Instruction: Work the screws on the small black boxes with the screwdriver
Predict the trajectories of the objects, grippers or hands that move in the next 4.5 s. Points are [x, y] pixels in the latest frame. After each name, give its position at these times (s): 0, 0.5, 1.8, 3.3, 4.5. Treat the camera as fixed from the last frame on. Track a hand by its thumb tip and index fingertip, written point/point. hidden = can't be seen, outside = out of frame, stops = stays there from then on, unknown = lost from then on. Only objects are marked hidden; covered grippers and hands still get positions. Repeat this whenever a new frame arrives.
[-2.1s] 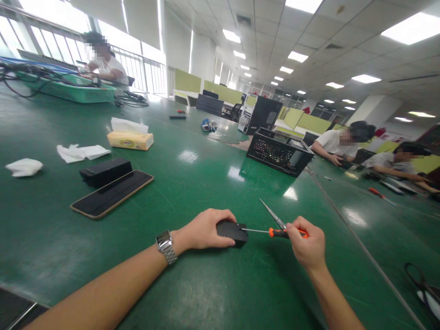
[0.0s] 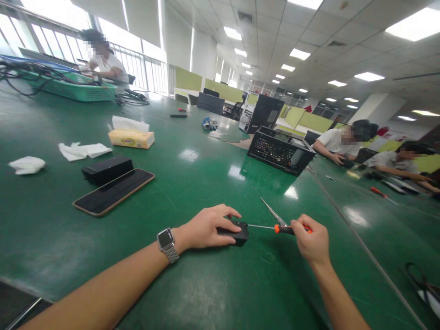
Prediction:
small black box: [233, 233] [232, 232] [232, 235] [247, 238] [247, 237]
orange and black screwdriver: [283, 229] [272, 231] [281, 230] [274, 211] [275, 209]
left hand: [235, 244]/[242, 234] [237, 244]/[244, 224] [235, 246]/[242, 228] [251, 248]/[257, 232] [251, 248]/[256, 230]
right hand: [294, 220]/[299, 235] [286, 222]/[290, 237] [292, 221]/[294, 234] [270, 186]/[264, 184] [276, 191]/[269, 191]

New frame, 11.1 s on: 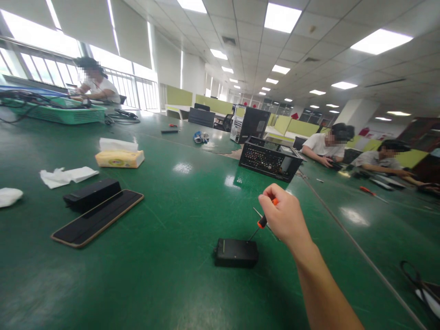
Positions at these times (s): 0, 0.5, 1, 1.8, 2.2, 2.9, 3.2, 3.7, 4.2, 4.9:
orange and black screwdriver: [263, 221] [264, 221] [264, 222] [265, 219] [267, 220] [256, 231] [254, 234] stops
right hand: [263, 197]/[266, 205] [263, 197]/[266, 205] [262, 198]/[263, 206] [269, 202]/[269, 206] [273, 208]/[271, 210] [260, 214]/[262, 220] [255, 212]/[257, 220] [259, 221]/[253, 219] [256, 218]/[254, 218] [248, 218]/[242, 207]

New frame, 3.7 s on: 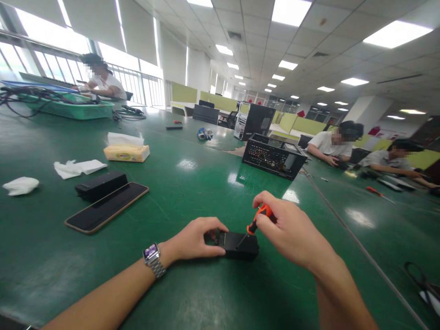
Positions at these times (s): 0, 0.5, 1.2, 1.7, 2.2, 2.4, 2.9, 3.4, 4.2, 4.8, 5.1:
small black box: [238, 245] [238, 245] [238, 245] [238, 245] [238, 246] [238, 245] [238, 245] [238, 245] [237, 244] [230, 238] [231, 239]
orange and black screwdriver: [254, 225] [255, 225] [253, 226] [254, 228] [272, 202] [266, 203] [259, 217] [255, 226] stops
clear-handled silver screwdriver: [271, 222] [271, 222] [271, 222] [271, 222] [271, 222] [271, 222] [271, 222] [271, 222] [268, 210] [268, 243] [271, 242]
left hand: [226, 255]/[228, 234] [225, 255]/[227, 235] [226, 254]/[227, 235] [226, 254]/[227, 235] [225, 255]/[228, 234] [224, 255]/[228, 234] [224, 255]/[228, 234] [224, 255]/[228, 234] [224, 252]/[227, 233] [218, 242]/[224, 227] [218, 244]/[224, 228]
right hand: [260, 214]/[254, 212] [257, 211]/[255, 211] [249, 211]/[244, 201] [257, 218]/[243, 203] [278, 190]/[277, 196] [270, 193]/[269, 199] [263, 218]/[264, 219] [257, 229]/[260, 228] [270, 212]/[269, 215] [269, 235]/[273, 247] [271, 236]/[277, 243]

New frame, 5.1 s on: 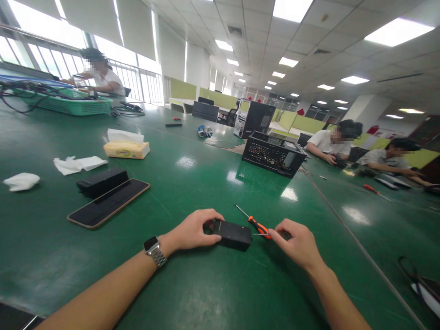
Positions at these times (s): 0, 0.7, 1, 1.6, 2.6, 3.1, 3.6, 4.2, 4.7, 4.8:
clear-handled silver screwdriver: [271, 236] [274, 235] [276, 237] [263, 260] [275, 228] [268, 231] stops
right hand: [270, 231]/[276, 238] [271, 230]/[275, 230] [278, 236]/[279, 233] [265, 256]/[258, 245] [274, 217]/[285, 216] [270, 222]/[270, 230] [270, 223]/[266, 231] [273, 225]/[275, 236] [273, 224]/[278, 236] [270, 222]/[275, 236]

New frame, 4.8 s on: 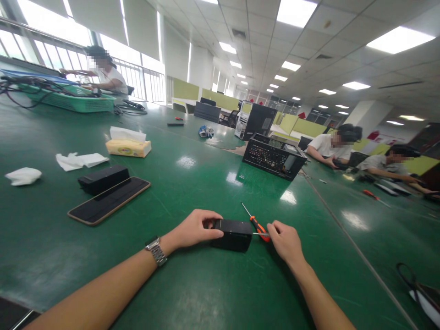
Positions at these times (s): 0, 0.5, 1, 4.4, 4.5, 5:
small black box: [232, 235] [233, 236] [236, 234] [59, 210] stops
clear-handled silver screwdriver: [267, 235] hidden hidden [272, 219] [273, 220] [266, 212]
small black box: [104, 180] [104, 180] [104, 180] [111, 174] [113, 168] [217, 215]
left hand: [223, 235]/[224, 224] [224, 243]/[227, 227] [228, 245]/[230, 224] [115, 170]/[103, 166] [116, 168]/[108, 159] [215, 219]/[220, 212]
right hand: [269, 224]/[274, 239] [252, 231]/[256, 240] [248, 231]/[253, 232] [274, 221]/[276, 227] [274, 220]/[276, 225] [257, 230]/[260, 229]

